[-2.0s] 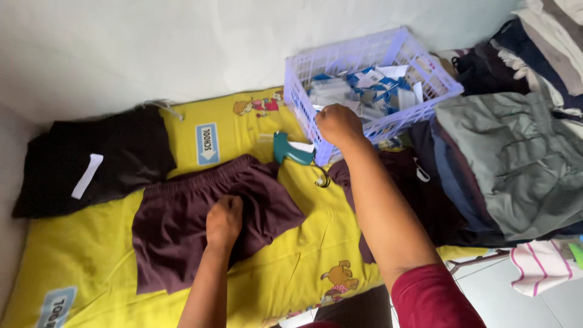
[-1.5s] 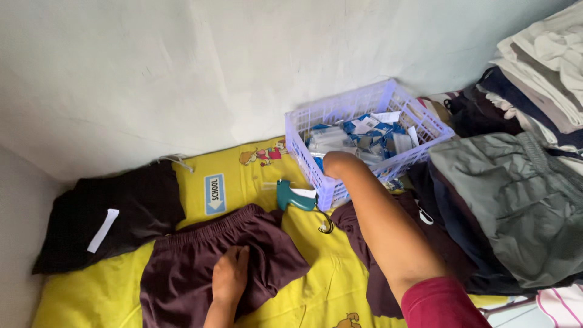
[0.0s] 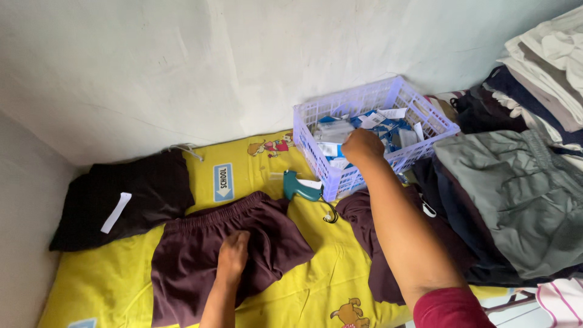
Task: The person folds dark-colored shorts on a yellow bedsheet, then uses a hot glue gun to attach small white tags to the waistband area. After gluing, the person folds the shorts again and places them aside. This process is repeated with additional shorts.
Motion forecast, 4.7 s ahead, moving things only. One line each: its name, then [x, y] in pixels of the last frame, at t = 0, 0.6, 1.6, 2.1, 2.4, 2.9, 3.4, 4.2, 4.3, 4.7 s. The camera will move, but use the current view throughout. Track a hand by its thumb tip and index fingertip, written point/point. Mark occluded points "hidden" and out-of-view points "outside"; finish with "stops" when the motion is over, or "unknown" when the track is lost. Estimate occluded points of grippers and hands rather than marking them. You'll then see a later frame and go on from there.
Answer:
teal tagging gun: [300, 187] [300, 187] [300, 187] [300, 187] [300, 187] [300, 187] [292, 187] [268, 250] stops
blue and white barcode tag: [330, 149] [274, 213] [271, 255] [272, 254] [271, 253] [266, 247] [266, 245] [254, 240] stops
right hand: [351, 146]/[346, 150] [284, 206]/[275, 200] [257, 241]/[254, 235] [259, 246]/[251, 238] [260, 244]/[254, 226] [255, 237]/[249, 228] [293, 197]/[289, 183] [273, 258]/[263, 242] [276, 256]/[266, 241] [280, 255]/[270, 240]

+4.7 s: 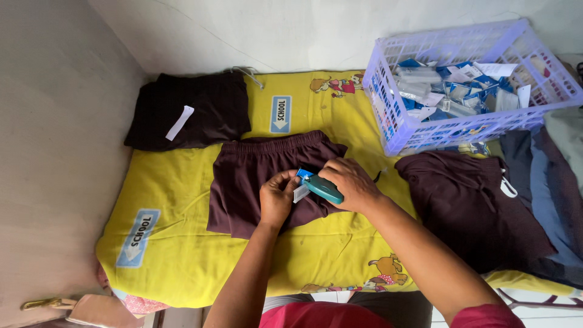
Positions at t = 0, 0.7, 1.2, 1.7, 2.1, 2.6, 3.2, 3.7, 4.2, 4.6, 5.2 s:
maroon shorts: [275, 181] [275, 181] [275, 181] [275, 181] [275, 181] [275, 181] [275, 181] [275, 181] [281, 184] [269, 179] [209, 157]
teal tagging gun: [322, 189] [316, 189] [316, 189] [317, 191] [318, 190] [332, 180] [362, 161] [381, 165] [388, 167] stops
blue and white barcode tag: [306, 177] [304, 176] hidden hidden hidden [328, 191] [322, 180] [322, 180] [321, 181] [310, 181] [250, 157]
left hand: [300, 178]/[298, 173] [299, 177]/[298, 172] [290, 180]/[302, 174] [293, 183]/[307, 170] [290, 182]/[305, 170] [315, 193]/[311, 173] [307, 177]/[305, 173] [237, 191]/[211, 178] [242, 185]/[232, 184] [224, 184]/[222, 171] [167, 156]/[162, 146]
right hand: [329, 197]/[323, 179] [326, 194]/[318, 178] [325, 191]/[318, 179] [324, 188]/[321, 180] [325, 190]/[319, 178] [339, 187]/[333, 176] [356, 173]/[359, 163] [375, 176]/[412, 149] [319, 166]/[341, 160] [308, 163]/[316, 160] [249, 141]/[255, 135]

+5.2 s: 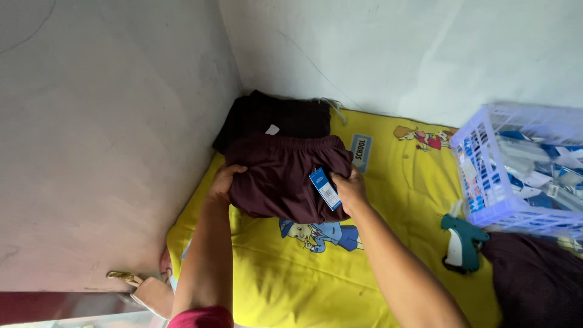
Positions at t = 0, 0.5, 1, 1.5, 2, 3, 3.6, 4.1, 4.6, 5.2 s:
maroon shorts: [287, 179] [278, 147] [275, 122] [268, 88] [276, 126] [271, 128] stops
blue and white barcode tag: [325, 189] [311, 158] [304, 126] [301, 98] [307, 130] hidden hidden [312, 136] stops
left hand: [249, 167]/[244, 155] [243, 137]/[232, 122] [234, 106]/[221, 91] [222, 75]/[209, 61] [229, 121]/[224, 98] [279, 121]/[259, 100] [274, 123]/[264, 112] [278, 127]/[264, 112] [312, 160]/[297, 133] [389, 233]/[390, 203]
right hand: [327, 173]/[332, 168] [315, 140]/[323, 136] [305, 115]/[315, 111] [297, 93]/[306, 78] [308, 124]/[317, 118] [275, 128]/[291, 107] [271, 132]/[283, 111] [315, 154]/[336, 134] [355, 186]/[372, 164] [405, 226]/[406, 216]

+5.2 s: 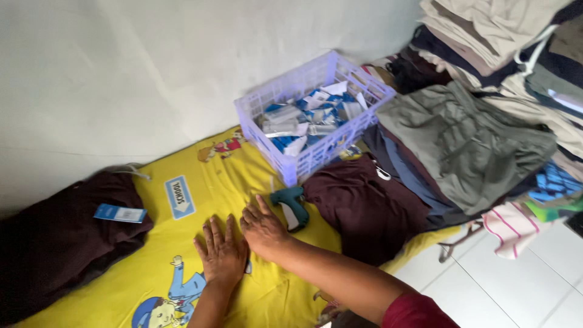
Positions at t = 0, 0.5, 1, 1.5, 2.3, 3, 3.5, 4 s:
maroon shorts with white drawstring: [366, 208] [366, 208] [357, 208] [342, 209] [255, 234] [174, 256] [201, 269] [207, 260]
left hand: [244, 240]/[229, 217] [273, 240]/[253, 221] [327, 194]/[328, 198] [305, 202]/[321, 200] [209, 267]/[219, 244] [123, 317]/[122, 286] outside/[101, 327] [125, 272]/[124, 282]
right hand: [246, 228]/[243, 219] [311, 215]/[318, 184] [337, 191]/[341, 175] [330, 249]/[329, 200] [278, 284]/[270, 235] [233, 249]/[198, 250] [255, 288]/[227, 275] [222, 229]/[226, 199]

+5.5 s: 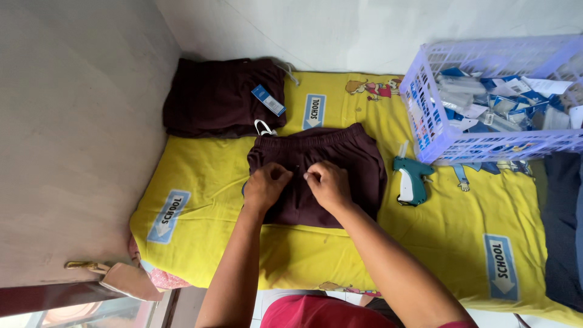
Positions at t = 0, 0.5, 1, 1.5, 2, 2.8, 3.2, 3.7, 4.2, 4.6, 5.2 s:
white paper tag: hidden hidden hidden hidden hidden hidden hidden hidden hidden [456, 116] [408, 115]
left hand: [290, 174]/[286, 172] [296, 178]/[296, 178] [304, 180]/[300, 175] [305, 173]/[305, 172] [298, 164]/[299, 167] [294, 168]/[296, 172] [302, 172]/[301, 173] [302, 171]/[302, 174] [300, 172]/[302, 175] [297, 172]/[298, 172] [298, 169]/[299, 165]
right hand: [305, 174]/[308, 172] [315, 173]/[316, 173] [314, 172]/[315, 171] [314, 173]/[315, 172] [313, 174]/[315, 172] [315, 174]/[316, 170] [334, 174]/[333, 170] [465, 123]/[459, 113] [472, 128]/[473, 121] [470, 107]/[460, 107] [422, 110]/[411, 104]

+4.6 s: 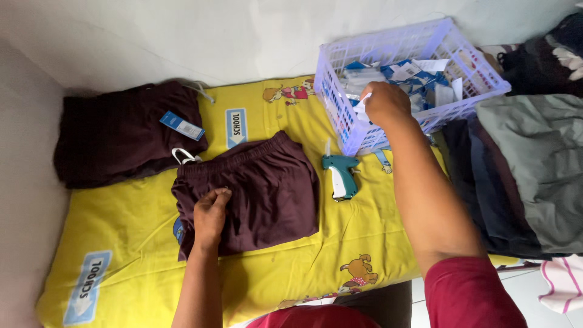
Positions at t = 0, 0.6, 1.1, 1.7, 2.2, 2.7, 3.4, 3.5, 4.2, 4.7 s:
teal tagging gun: [342, 175] [342, 175] [342, 175] [342, 175] [342, 175] [342, 175] [336, 168] [341, 171] [336, 160] [259, 199]
white paper tag: [363, 107] [315, 118] [245, 199] [251, 206] [246, 203] [245, 203] [254, 205] [254, 205] [251, 203] [246, 206]
right hand: [371, 98]/[364, 98] [326, 111]/[315, 107] [240, 192]/[236, 175] [235, 192]/[231, 183] [236, 197]/[235, 185] [235, 194]/[232, 183] [326, 173]/[334, 163] [338, 176]/[350, 167] [310, 180]/[310, 173] [266, 202]/[247, 189]

